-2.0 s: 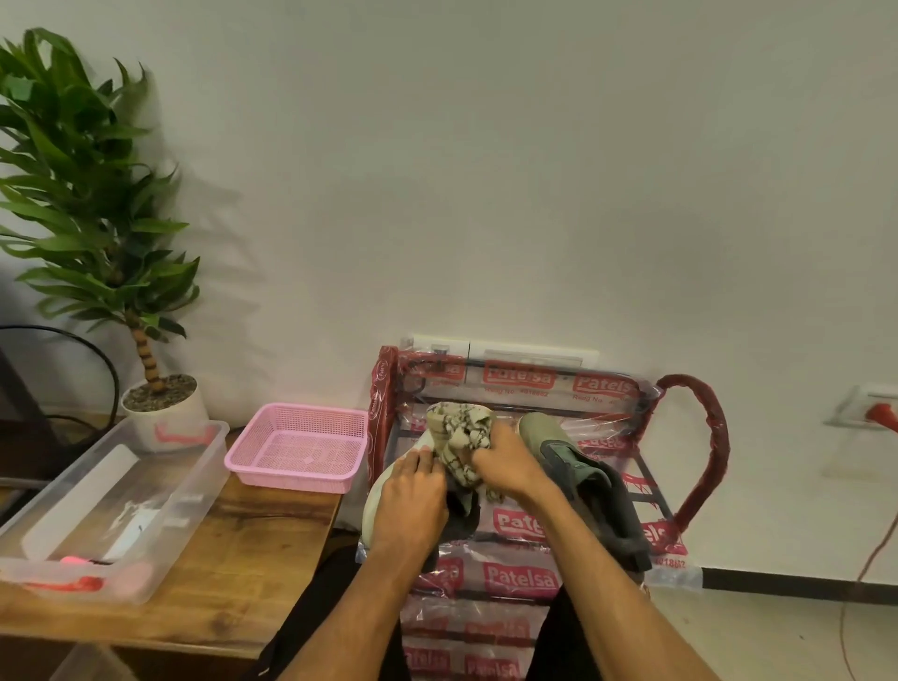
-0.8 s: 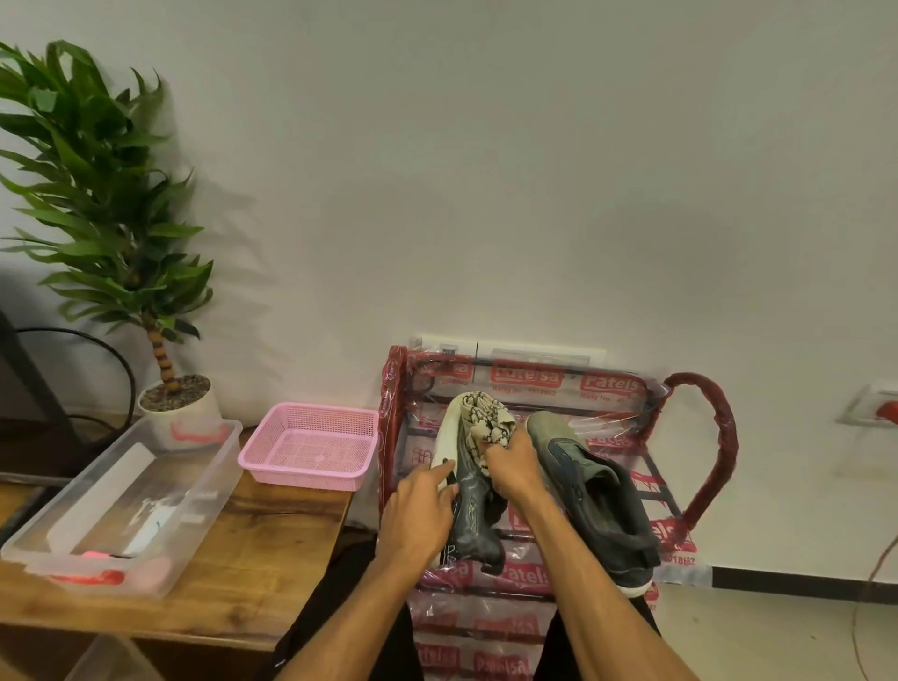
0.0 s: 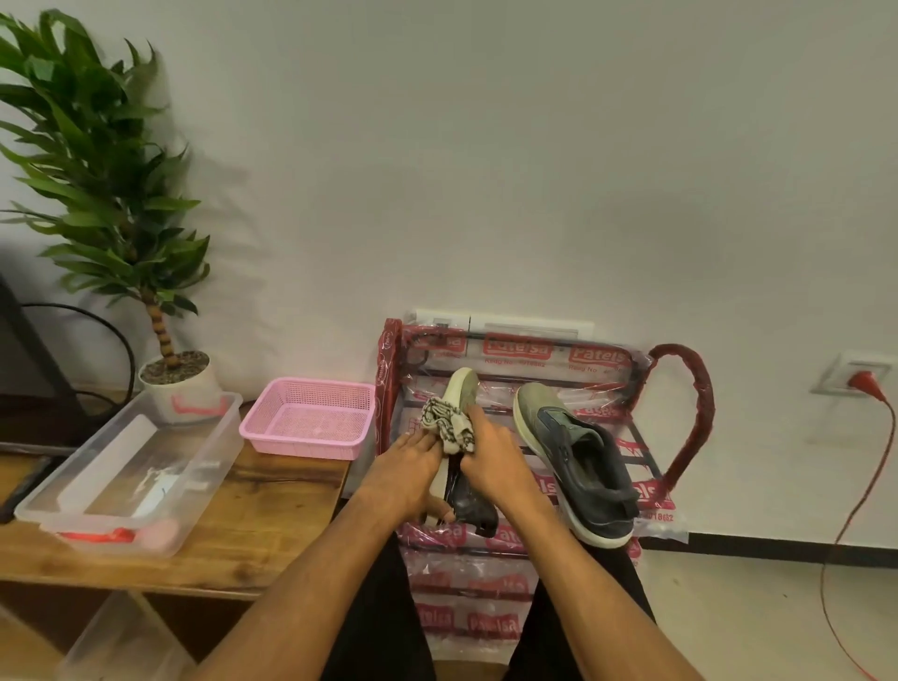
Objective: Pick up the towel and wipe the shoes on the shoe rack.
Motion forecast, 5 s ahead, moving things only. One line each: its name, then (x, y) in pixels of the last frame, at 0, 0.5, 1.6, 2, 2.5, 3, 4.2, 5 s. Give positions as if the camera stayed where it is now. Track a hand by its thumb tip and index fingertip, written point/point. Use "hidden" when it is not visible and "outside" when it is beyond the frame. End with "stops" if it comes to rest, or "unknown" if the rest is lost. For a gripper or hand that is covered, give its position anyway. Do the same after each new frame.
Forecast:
cream checkered towel: (448, 423) (453, 423) (461, 445) (465, 440) (461, 444) (498, 445) (453, 396) (484, 433)
right hand: (467, 454)/(458, 406) (473, 453)/(467, 408) (473, 462)/(464, 429) (476, 456)/(473, 441) (480, 457)/(474, 446) (523, 450)/(516, 441) (453, 424)/(462, 380) (494, 430)/(487, 425)

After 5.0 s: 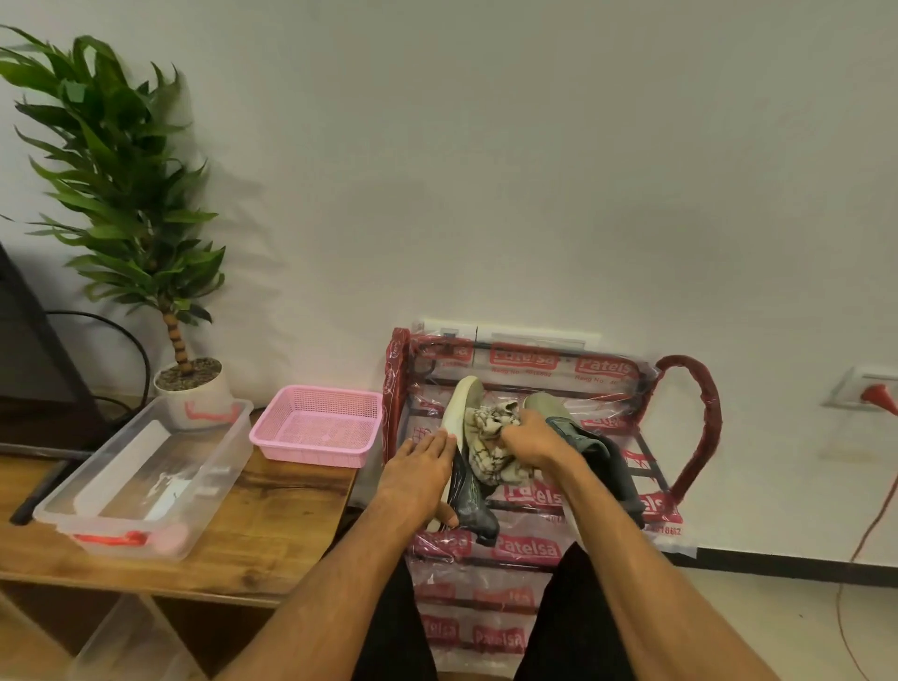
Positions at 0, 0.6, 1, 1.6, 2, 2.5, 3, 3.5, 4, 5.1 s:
cream checkered towel: (490, 442) (502, 458) (457, 443) (464, 455) (468, 457) (461, 469) (465, 447) (471, 453) (470, 465) (458, 484)
left hand: (453, 512)/(453, 423) (454, 511)/(454, 422) (461, 508)/(443, 423) (456, 511)/(446, 425) (460, 514)/(448, 427) (442, 517)/(447, 423) (443, 519)/(445, 422) (434, 501)/(447, 423) stops
right hand: (500, 439)/(493, 434) (503, 457)/(489, 449) (472, 459)/(452, 417) (467, 479)/(464, 449) (469, 488)/(466, 452) (474, 482)/(467, 467) (474, 456)/(463, 428) (462, 484)/(464, 445) (465, 501)/(464, 450) (474, 504)/(469, 490)

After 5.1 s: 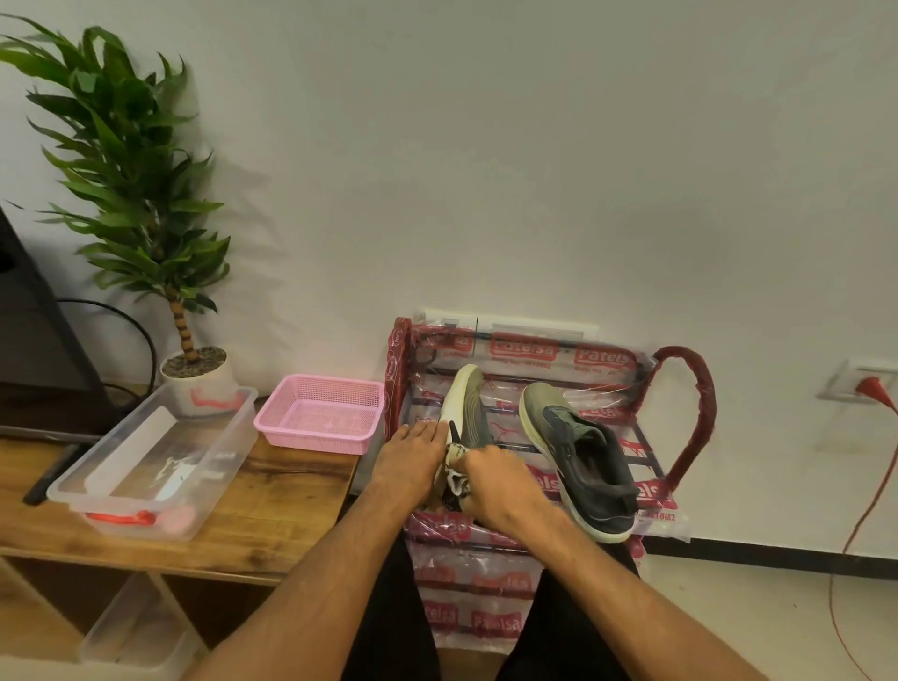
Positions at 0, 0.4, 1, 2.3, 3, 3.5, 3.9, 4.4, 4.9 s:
cream checkered towel: (457, 468) (465, 434) (471, 459) (474, 431) (484, 442) (473, 433) (472, 393) (460, 395) (465, 453)
left hand: (435, 486)/(446, 409) (440, 493)/(445, 409) (436, 478)/(447, 409) (442, 501)/(445, 410) stops
right hand: (473, 486)/(468, 473) (462, 457)/(456, 417) (461, 497)/(456, 436) (488, 447)/(471, 417) (453, 465)/(456, 417) (458, 457)/(452, 413) (452, 412)/(447, 385) (458, 418)/(449, 393) (468, 487)/(445, 438)

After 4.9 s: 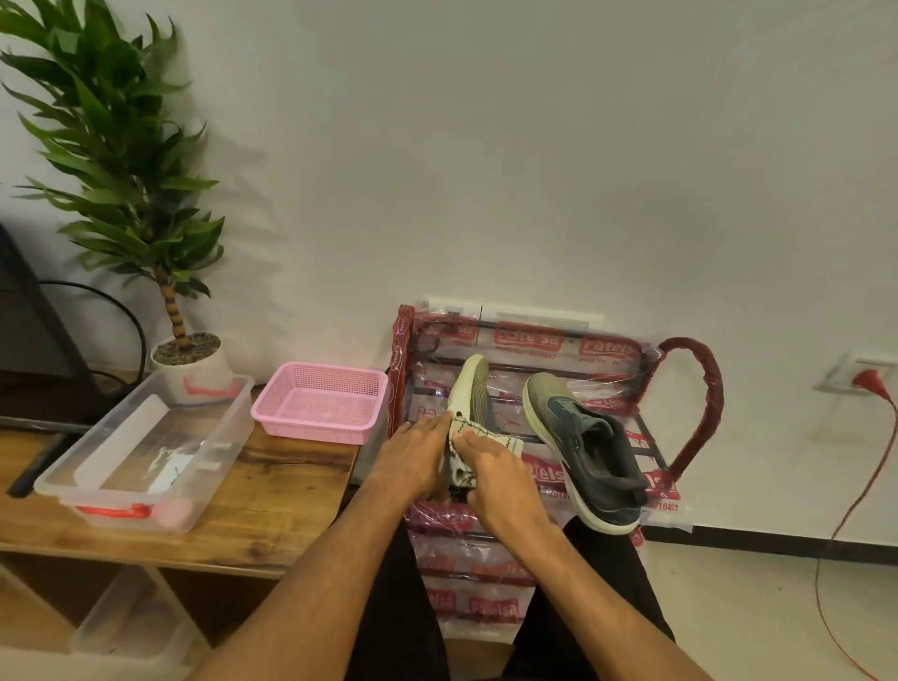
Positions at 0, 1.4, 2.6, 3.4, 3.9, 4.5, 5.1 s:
cream checkered towel: (473, 445) (485, 440) (514, 423) (494, 445) (498, 466) (507, 449) (500, 477)
right hand: (477, 480)/(453, 429) (490, 455)/(486, 435) (532, 436)/(524, 432) (503, 466)/(487, 427) (475, 532)/(474, 477) (503, 508)/(484, 454) (503, 544)/(473, 480)

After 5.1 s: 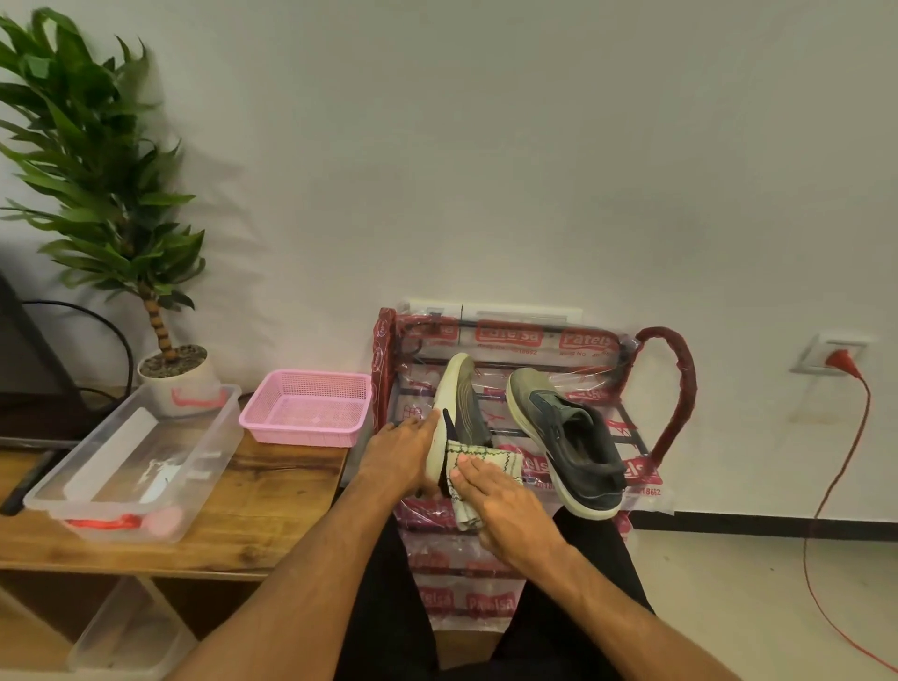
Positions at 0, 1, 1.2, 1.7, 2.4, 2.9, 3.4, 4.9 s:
cream checkered towel: (483, 470) (466, 448) (483, 434) (499, 442) (522, 363) (479, 353) (486, 382) (542, 387)
grey-green sneaker with white sole: (457, 423) (453, 419) (457, 428) (460, 426) (472, 391) (441, 391) (446, 372) (459, 388)
left hand: (440, 494)/(437, 403) (440, 485)/(439, 398) (443, 486)/(439, 400) (448, 495)/(444, 416) (506, 429)/(482, 387) (478, 440)/(454, 401) (471, 420)/(445, 365) (502, 409)/(503, 350)
right hand: (488, 535)/(457, 474) (475, 475)/(461, 426) (496, 453)/(483, 424) (510, 471)/(496, 415) (531, 409)/(523, 340) (493, 386)/(485, 326) (493, 430)/(479, 363) (519, 440)/(517, 378)

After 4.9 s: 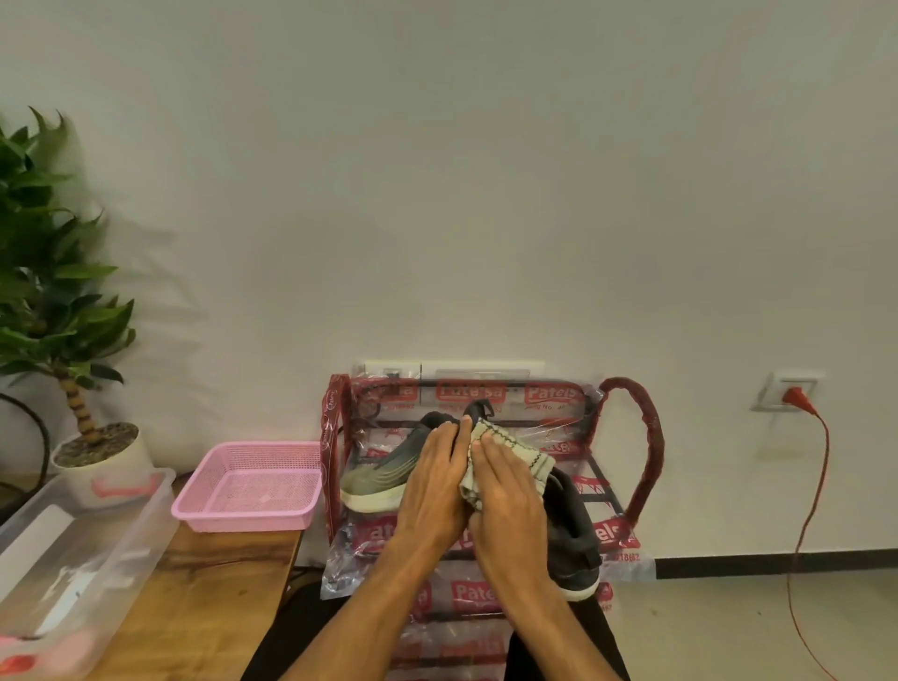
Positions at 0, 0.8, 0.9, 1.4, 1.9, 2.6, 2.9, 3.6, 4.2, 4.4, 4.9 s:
cream checkered towel: (505, 458) (486, 438) (484, 439) (509, 462) (482, 468) (473, 459) (487, 436) (501, 455) (488, 467) (491, 461) (483, 439)
left hand: (465, 483)/(462, 419) (483, 503)/(462, 422) (471, 503)/(460, 428) (454, 507)/(440, 424) (451, 495)/(443, 424) (434, 465)/(408, 395) (455, 483)/(416, 393) (459, 505)/(444, 422) (458, 516)/(454, 453) (457, 521)/(453, 458) (457, 506)/(455, 445)
right hand: (485, 519)/(479, 449) (487, 459)/(486, 418) (479, 467)/(475, 423) (500, 485)/(487, 448) (467, 519)/(453, 466) (456, 492)/(436, 453) (471, 485)/(456, 430) (494, 509)/(474, 454) (482, 509)/(465, 448) (495, 488)/(473, 451) (499, 458)/(486, 469)

